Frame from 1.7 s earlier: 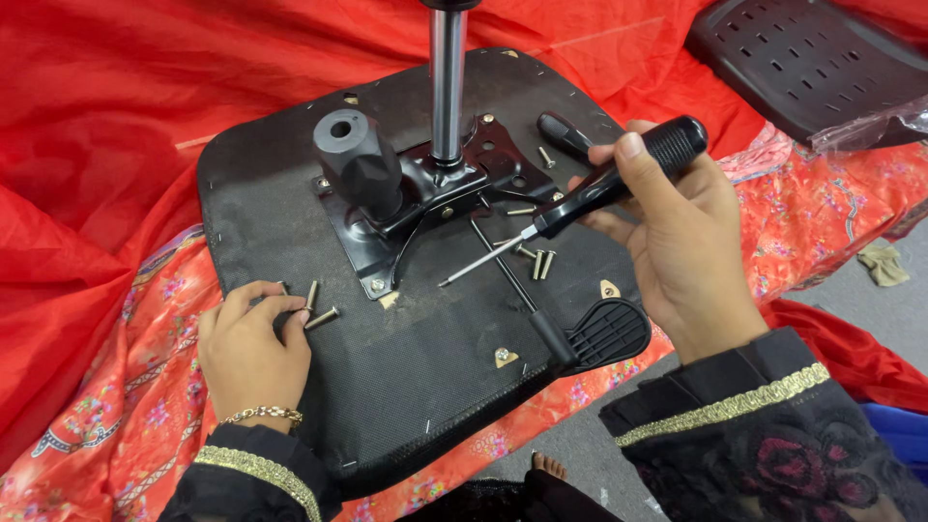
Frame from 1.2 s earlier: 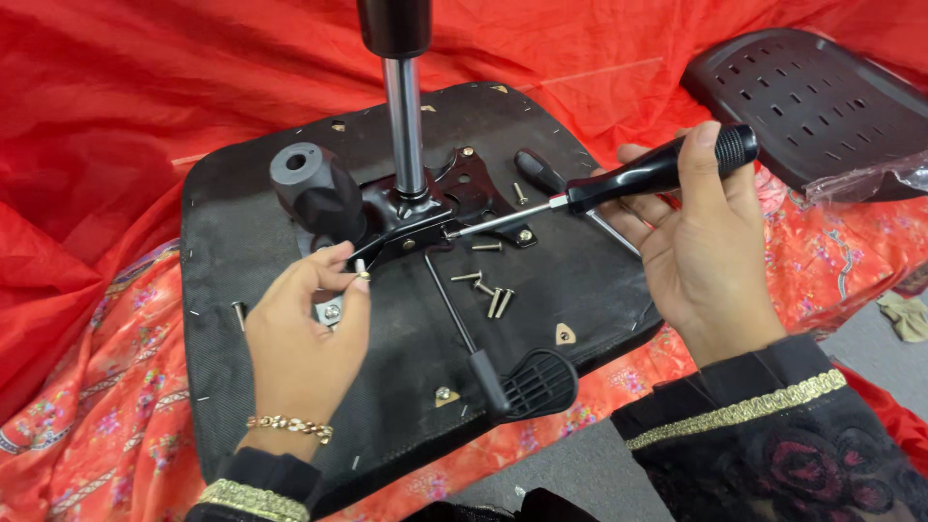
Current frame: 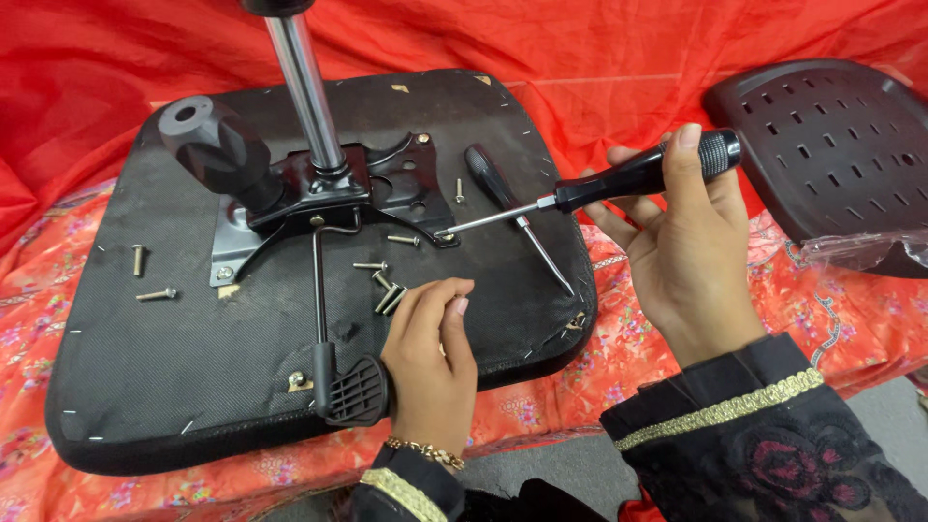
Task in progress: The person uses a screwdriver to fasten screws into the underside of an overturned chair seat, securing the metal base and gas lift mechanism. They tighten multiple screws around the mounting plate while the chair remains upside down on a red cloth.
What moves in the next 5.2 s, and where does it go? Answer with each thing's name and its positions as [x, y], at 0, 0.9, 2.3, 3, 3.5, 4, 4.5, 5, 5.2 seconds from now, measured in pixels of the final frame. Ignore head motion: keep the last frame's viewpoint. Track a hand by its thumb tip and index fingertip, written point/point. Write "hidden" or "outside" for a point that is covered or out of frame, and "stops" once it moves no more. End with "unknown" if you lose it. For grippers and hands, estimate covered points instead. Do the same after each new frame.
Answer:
large black-handled screwdriver: [597, 187] [583, 210] [593, 214] [602, 219] [602, 222] [596, 220] [577, 222] [549, 229] [534, 225]
silver screw: hidden [454, 344] [443, 343] [449, 335] [425, 313] [457, 334] stops
left hand: [457, 299]/[461, 284] [463, 346]/[457, 334] [458, 344]/[458, 337] [454, 339]/[457, 321] [427, 318]/[428, 307] [456, 333]/[457, 332] [466, 339]/[457, 330] stops
right hand: [694, 130]/[670, 149] [615, 169]/[609, 168] [604, 200]/[615, 158] [617, 200]/[630, 158] [616, 201]/[632, 159] [602, 204]/[621, 174] [579, 209]/[599, 172] [537, 223]/[562, 162] [524, 227]/[547, 154]

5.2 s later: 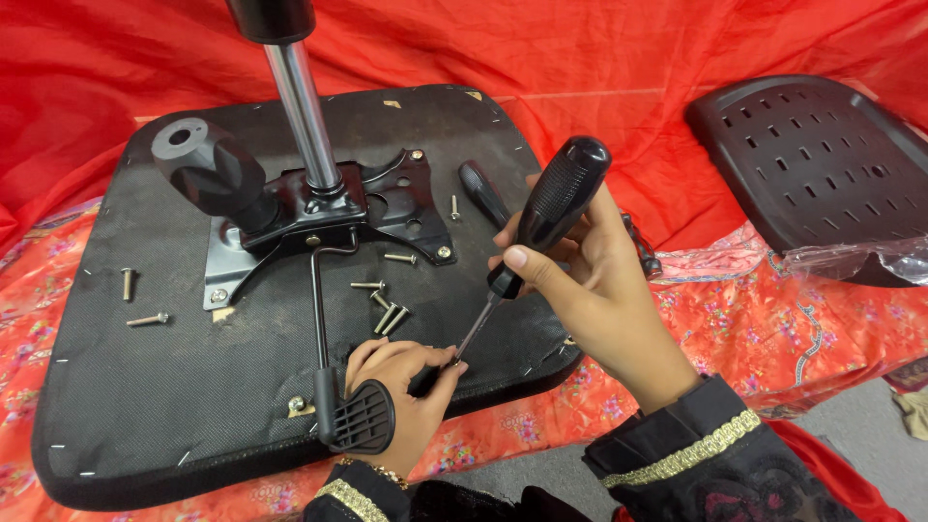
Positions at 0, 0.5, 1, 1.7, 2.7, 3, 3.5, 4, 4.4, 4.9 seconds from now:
large black-handled screwdriver: [525, 254] [492, 254] [498, 251] [508, 245] [505, 246] [490, 256] stops
right hand: [515, 257]/[535, 184] [481, 263]/[494, 183] [483, 263]/[489, 181] [496, 257]/[496, 177] [487, 255]/[493, 181] [471, 284]/[479, 182] [491, 242]/[469, 158] [480, 240]/[465, 118] [451, 239]/[483, 149] [491, 214]/[469, 137]

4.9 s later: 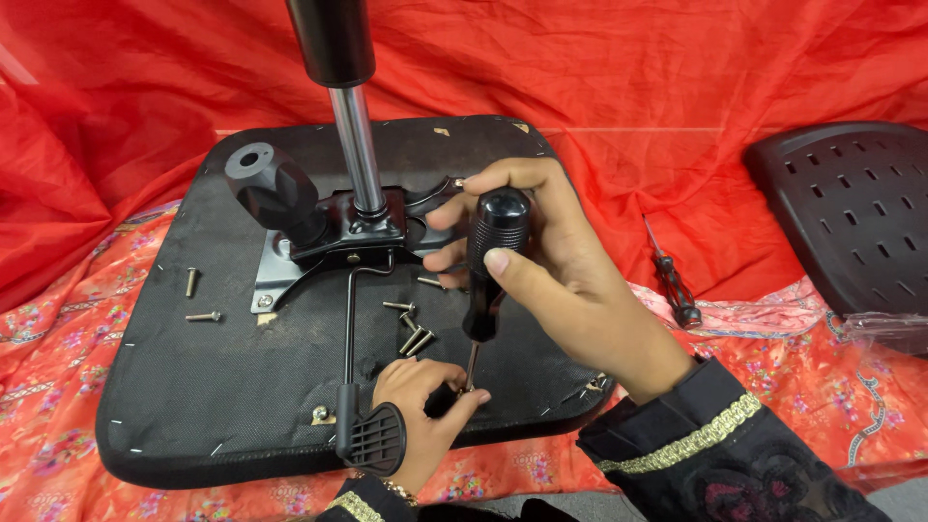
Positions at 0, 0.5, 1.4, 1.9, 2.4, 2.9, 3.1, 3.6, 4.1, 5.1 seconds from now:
large black-handled screwdriver: [489, 294] [498, 292] [465, 303] [476, 306] [485, 301] [495, 305] [491, 303] [489, 306] [488, 306] [483, 311]
left hand: [484, 392]/[463, 382] [468, 390]/[477, 377] [469, 394]/[482, 373] [517, 367]/[460, 285] [506, 310]/[465, 225] [497, 315]/[490, 274] [500, 311]/[500, 260] [496, 310]/[501, 271] [496, 308]/[488, 265] [499, 328]/[501, 270]
right hand: [489, 257]/[475, 185] [474, 269]/[482, 181] [470, 278]/[440, 195] [453, 300]/[449, 213] [494, 267]/[463, 189] [468, 296]/[490, 211] [509, 268]/[475, 200] [489, 282]/[468, 211] [470, 289]/[479, 225] [472, 297]/[478, 232]

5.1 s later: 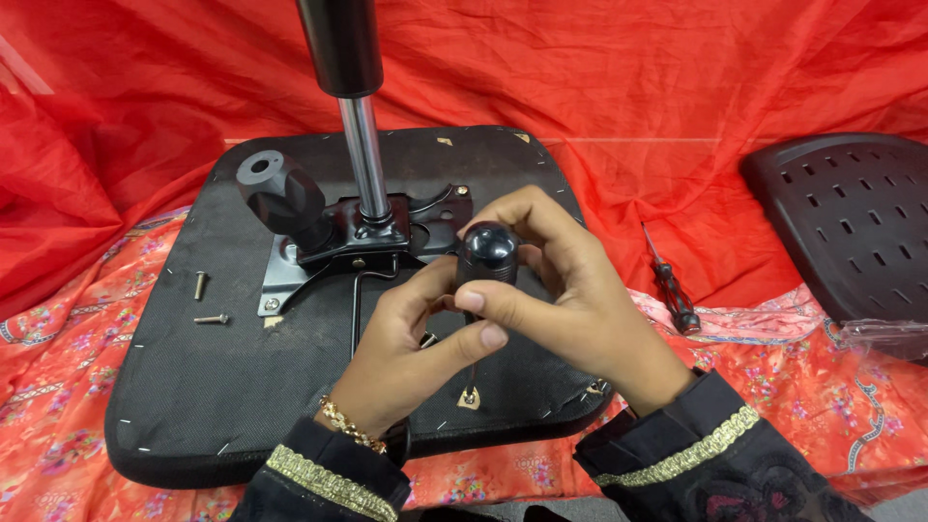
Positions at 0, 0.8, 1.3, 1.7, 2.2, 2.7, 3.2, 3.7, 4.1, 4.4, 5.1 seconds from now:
left hand: [495, 328]/[498, 274] [478, 307]/[482, 251] [478, 307]/[480, 247] [486, 323]/[500, 284] [478, 323]/[491, 287] [475, 319]/[478, 280] [492, 328]/[496, 277] [489, 318]/[500, 283] [471, 307]/[486, 278] [459, 302]/[488, 276] [470, 309]/[487, 280]
right hand: [470, 298]/[476, 236] [492, 279]/[467, 230] [496, 280]/[465, 235] [470, 293]/[475, 237] [459, 302]/[472, 236] [461, 305]/[477, 234] [474, 286]/[468, 226] [469, 294]/[465, 239] [472, 292]/[476, 227] [497, 277]/[468, 224] [475, 286]/[484, 221]

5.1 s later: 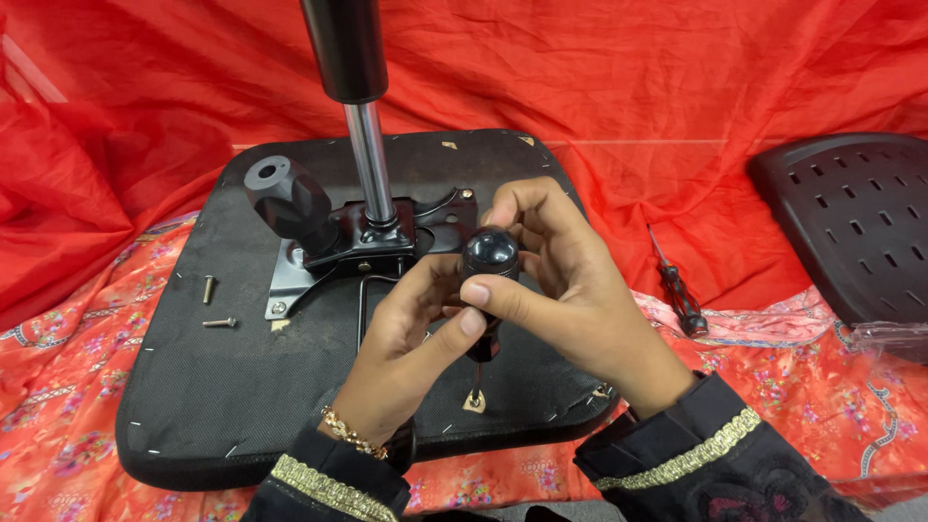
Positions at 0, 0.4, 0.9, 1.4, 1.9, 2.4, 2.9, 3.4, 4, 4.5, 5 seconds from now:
left hand: [471, 310]/[488, 281] [472, 309]/[497, 280] [475, 308]/[491, 269] [477, 306]/[496, 278] [454, 290]/[490, 276] [438, 282]/[487, 277] [437, 277]/[492, 285] [462, 283]/[500, 270] [444, 280]/[484, 269] [456, 290]/[483, 273] [434, 290]/[474, 274]
right hand: [476, 287]/[484, 222] [490, 268]/[471, 225] [476, 285]/[472, 223] [475, 282]/[474, 229] [467, 292]/[473, 232] [466, 290]/[469, 231] [454, 288]/[468, 235] [454, 289]/[474, 248] [462, 285]/[475, 234] [456, 297]/[478, 238] [473, 286]/[469, 238]

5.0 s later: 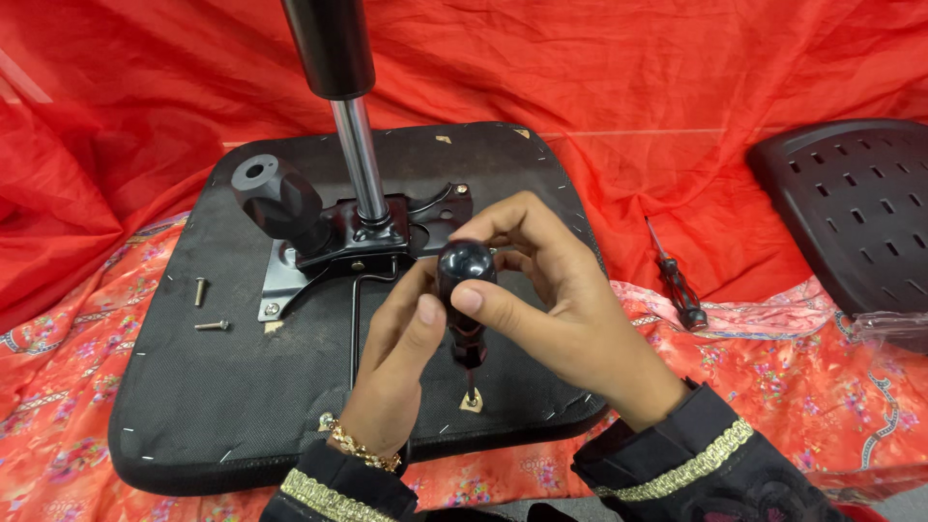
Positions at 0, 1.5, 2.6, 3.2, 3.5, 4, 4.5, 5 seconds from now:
left hand: [429, 292]/[469, 274] [449, 299]/[482, 279] [438, 282]/[490, 280] [459, 303]/[495, 292] [456, 310]/[483, 283] [449, 298]/[478, 284] [458, 305]/[484, 284] [450, 306]/[481, 272]
right hand: [467, 289]/[463, 239] [446, 289]/[460, 237] [459, 295]/[459, 228] [489, 288]/[455, 225] [442, 295]/[462, 240] [451, 289]/[467, 223] [460, 290]/[463, 232] [465, 284]/[448, 231]

